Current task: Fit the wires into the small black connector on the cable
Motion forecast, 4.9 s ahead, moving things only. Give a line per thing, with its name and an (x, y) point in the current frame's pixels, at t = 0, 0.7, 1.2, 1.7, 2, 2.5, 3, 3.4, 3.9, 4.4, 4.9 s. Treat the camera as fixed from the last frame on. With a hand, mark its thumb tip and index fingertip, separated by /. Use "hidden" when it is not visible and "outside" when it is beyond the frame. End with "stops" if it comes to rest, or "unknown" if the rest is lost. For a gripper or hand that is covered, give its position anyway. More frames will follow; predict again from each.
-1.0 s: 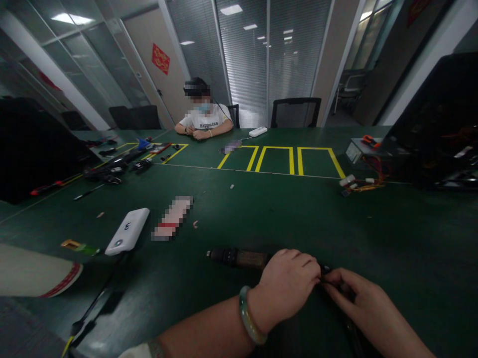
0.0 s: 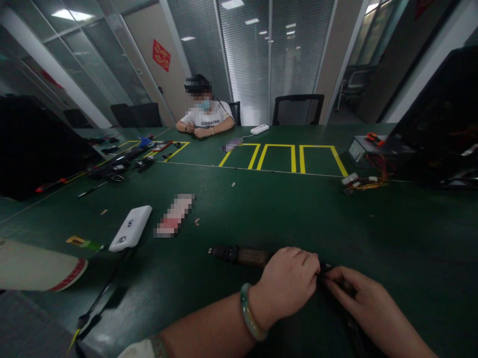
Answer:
left hand: (318, 276)/(317, 273) (319, 276)/(319, 275) (319, 276)/(319, 274) (316, 274)/(318, 273) (317, 274)/(317, 272) (316, 276)/(318, 275) (316, 280)/(323, 275) (315, 280)/(323, 280) (315, 277)/(320, 275) stops

